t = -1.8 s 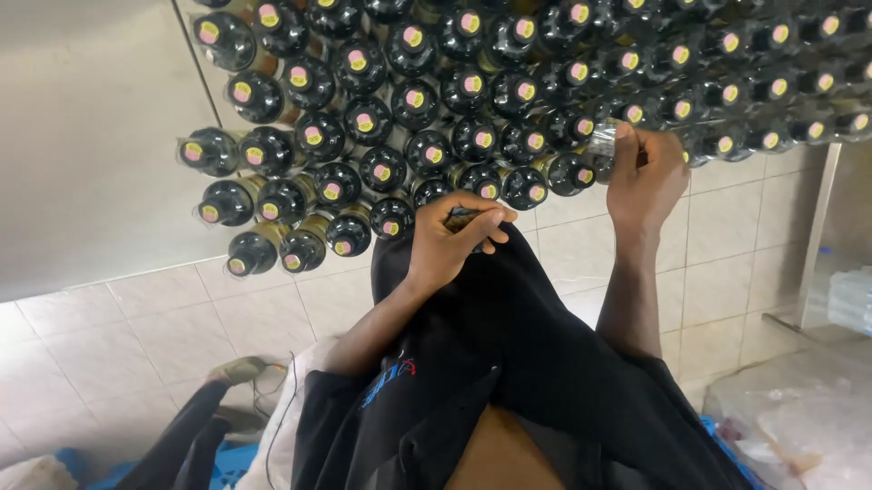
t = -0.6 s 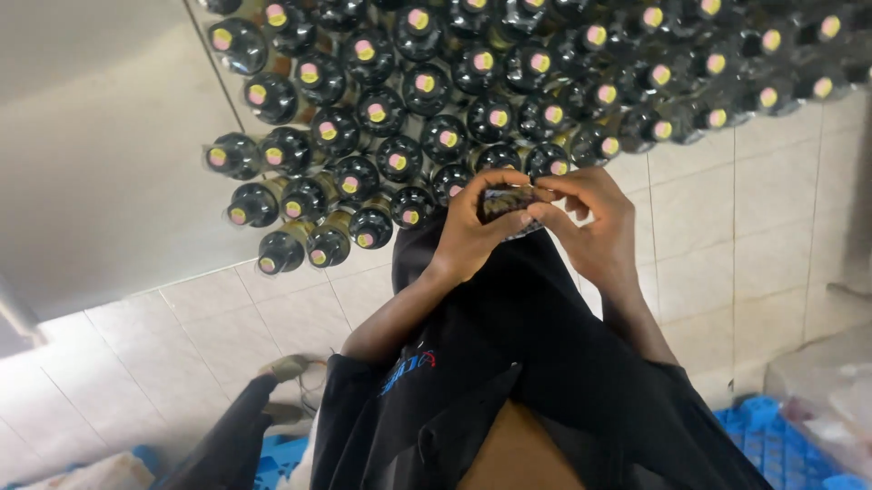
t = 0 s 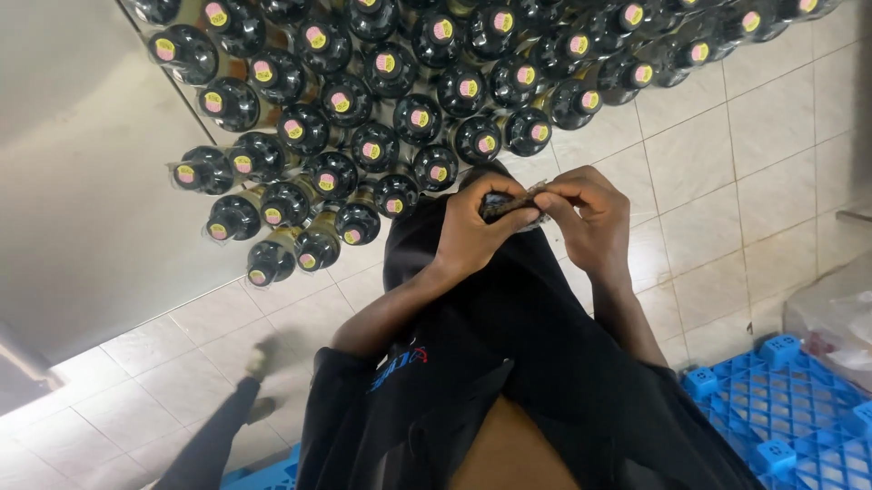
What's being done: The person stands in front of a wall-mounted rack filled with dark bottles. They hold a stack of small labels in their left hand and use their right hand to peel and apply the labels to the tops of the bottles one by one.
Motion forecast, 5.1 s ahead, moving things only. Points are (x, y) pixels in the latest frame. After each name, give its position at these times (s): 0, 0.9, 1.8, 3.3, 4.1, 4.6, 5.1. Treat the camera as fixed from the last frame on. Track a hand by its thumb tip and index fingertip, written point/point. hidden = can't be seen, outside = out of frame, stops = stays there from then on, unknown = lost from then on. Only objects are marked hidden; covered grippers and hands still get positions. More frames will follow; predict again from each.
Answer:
stack of clear plastic seals: (510, 210) (497, 188) (493, 187) (497, 181) (457, 188) (462, 188) (466, 189)
clear plastic seal: (535, 192) (603, 105) (584, 105) (592, 100) stops
clear plastic seal: hidden hidden hidden (529, 160) (562, 131) (539, 130) (541, 132)
left hand: (536, 210)/(523, 189) (514, 181)/(494, 169) (515, 179)/(495, 165) (518, 178)/(499, 159) (471, 180)/(453, 175) (473, 181)/(453, 174) (479, 185)/(460, 176)
right hand: (535, 193)/(540, 189) (620, 91)/(621, 118) (567, 118)/(590, 87) (546, 146)/(546, 160) (582, 113)/(580, 138) (531, 139)/(550, 115) (524, 147)/(542, 109)

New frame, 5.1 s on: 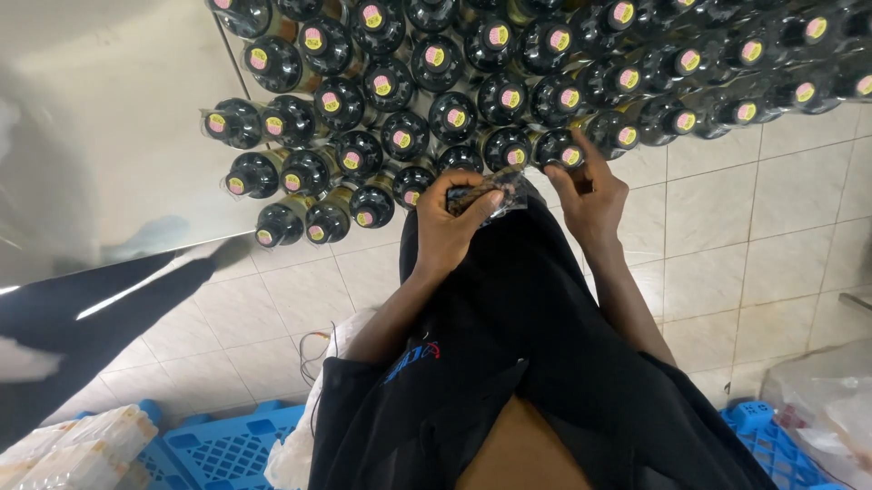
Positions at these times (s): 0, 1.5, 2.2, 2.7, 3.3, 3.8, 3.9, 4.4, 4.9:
stack of clear plastic seals: (486, 197) (414, 220) (407, 216) (408, 216) (411, 217) (444, 207) (452, 213) (433, 221) (427, 214)
clear plastic seal: hidden hidden hidden hidden hidden hidden hidden (527, 159) (530, 98)
left hand: (499, 196)/(482, 183) (443, 213)/(430, 202) (437, 211)/(424, 201) (438, 211)/(424, 200) (443, 214)/(430, 201) (464, 206)/(452, 185) (479, 220)/(468, 193) (469, 218)/(457, 200) (465, 202)/(451, 187)
right hand: (550, 167)/(577, 133) (540, 149)/(545, 175) (555, 147)/(551, 188) (536, 146)/(536, 170) (503, 174)/(525, 145) (507, 195)/(535, 163) (488, 211)/(501, 187) (530, 149)/(538, 155) (535, 67)/(549, 96)

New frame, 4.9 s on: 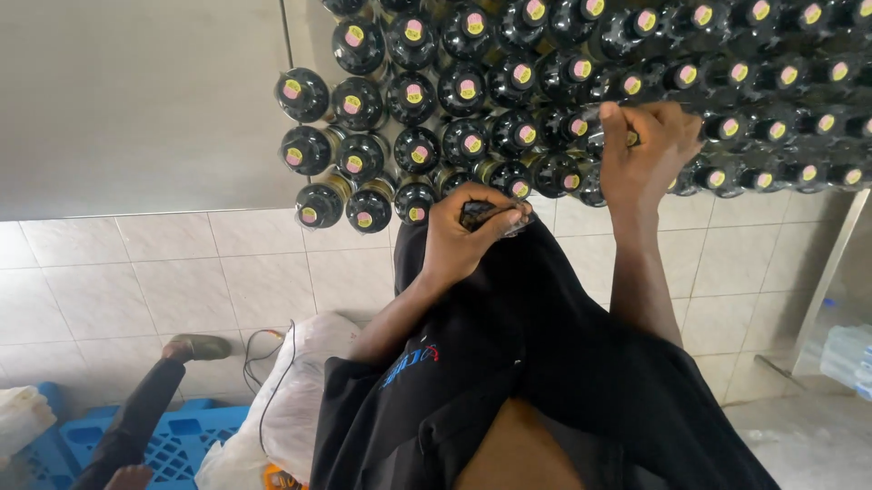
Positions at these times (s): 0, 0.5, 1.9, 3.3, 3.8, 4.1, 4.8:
stack of clear plastic seals: (492, 216) (500, 214) (508, 204) (515, 194) (534, 195) (451, 191) (190, 145)
clear plastic seal: hidden hidden hidden (535, 168) (575, 148) (593, 92) (530, 64)
left hand: (533, 211)/(520, 195) (535, 209)/(524, 194) (535, 198)/(521, 190) (533, 176)/(522, 162) (557, 182)/(537, 170) (470, 166)/(451, 166) (193, 125)/(183, 135)
right hand: (607, 102)/(609, 131) (561, 135)/(589, 120) (632, 56)/(651, 106) (530, 198)/(543, 165) (596, 128)/(586, 136) (613, 64)/(613, 95) (520, 58)/(544, 70)

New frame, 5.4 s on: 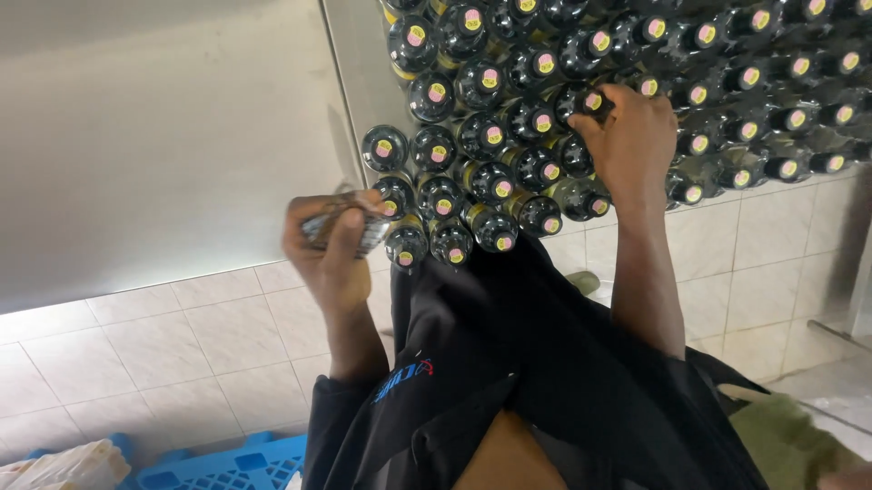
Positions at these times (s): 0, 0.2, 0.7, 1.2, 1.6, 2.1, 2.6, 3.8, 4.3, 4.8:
stack of clear plastic seals: (343, 226) (446, 230) (567, 257) (517, 267) (486, 262) (459, 249) (466, 253) (524, 258) (557, 284) (476, 272)
clear plastic seal: hidden hidden (596, 240) (625, 213) (601, 201) (593, 203) (591, 197) (599, 206) stops
clear plastic seal: hidden hidden hidden hidden hidden hidden hidden hidden (595, 273) (636, 190)
left hand: (354, 213)/(343, 209) (466, 220)/(461, 213) (597, 249)/(571, 231) (533, 246)/(518, 242) (502, 241)/(488, 237) (475, 231)/(464, 225) (488, 240)/(478, 231) (547, 253)/(540, 238) (578, 285)/(574, 259) (492, 266)/(489, 253)
right hand: (569, 120)/(603, 90) (570, 120)/(608, 81) (603, 232)/(604, 230) (639, 199)/(639, 222) (600, 199)/(610, 201) (577, 214)/(599, 188) (573, 210)/(593, 181) (596, 233)/(621, 205) (592, 274)/(590, 266) (652, 180)/(648, 202)

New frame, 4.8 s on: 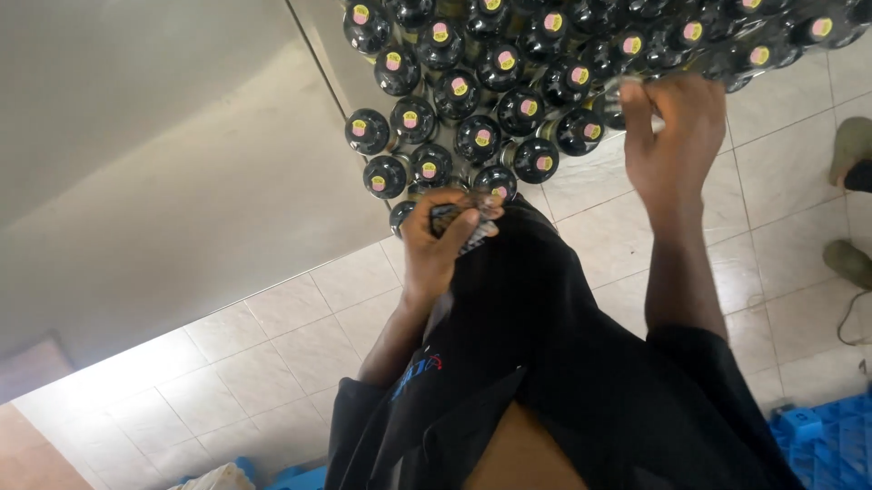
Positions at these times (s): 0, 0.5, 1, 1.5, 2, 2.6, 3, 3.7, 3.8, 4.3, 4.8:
stack of clear plastic seals: (462, 223) (428, 221) (421, 219) (420, 224) (428, 229) (429, 231) (448, 220) (501, 216) (500, 216) (433, 225) (415, 220)
clear plastic seal: (614, 101) (593, 77) (582, 80) (579, 73) (578, 77) (577, 77) (577, 76) (575, 84) (575, 84) hidden hidden
clear plastic seal: hidden hidden hidden hidden hidden hidden hidden (525, 193) (527, 192) (535, 54) (515, 53)
left hand: (476, 213)/(470, 202) (440, 209)/(430, 200) (431, 207)/(422, 196) (429, 211)/(422, 201) (427, 216)/(424, 207) (438, 218)/(429, 208) (461, 208)/(456, 196) (524, 209)/(517, 193) (525, 208)/(517, 193) (444, 207)/(443, 203) (424, 203)/(421, 198)
right hand: (627, 85)/(639, 113) (606, 55)/(631, 99) (597, 56)/(619, 100) (565, 96)/(599, 98) (579, 89)/(594, 81) (561, 99)/(591, 48) (561, 94)/(585, 59) (528, 192)/(531, 187) (534, 187)/(533, 185) (543, 36)/(574, 77) (504, 59)/(531, 75)

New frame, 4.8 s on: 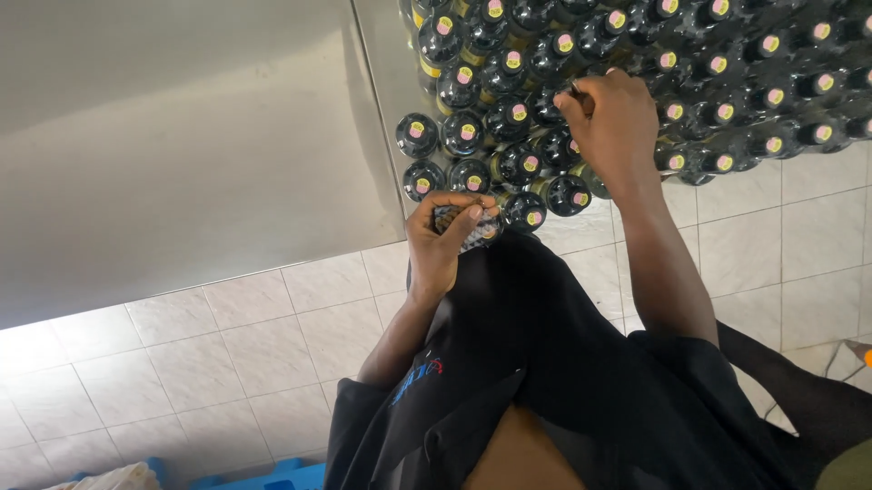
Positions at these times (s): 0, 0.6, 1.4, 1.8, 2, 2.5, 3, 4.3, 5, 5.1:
stack of clear plastic seals: (465, 223) (476, 216) (505, 222) (445, 217) (443, 221) (439, 218) (438, 218) (447, 218) (456, 227) (458, 230)
clear plastic seal: hidden hidden (597, 176) (598, 146) (592, 144) (593, 145) (596, 146) (576, 142) (566, 141) (566, 140)
left hand: (478, 208)/(475, 204) (490, 199)/(487, 193) (528, 213)/(525, 201) (464, 202)/(456, 196) (462, 205)/(455, 197) (457, 203)/(450, 198) (456, 202)/(448, 198) (467, 205)/(459, 200) (457, 235)/(460, 190) (459, 238)/(464, 194)
right hand: (560, 96)/(580, 115) (545, 111)/(575, 82) (623, 176)/(599, 182) (619, 127)/(617, 146) (610, 127)/(608, 144) (618, 131)/(607, 146) (627, 130)/(618, 147) (556, 156)/(581, 132) (554, 159)/(571, 117) (552, 156)/(577, 112)

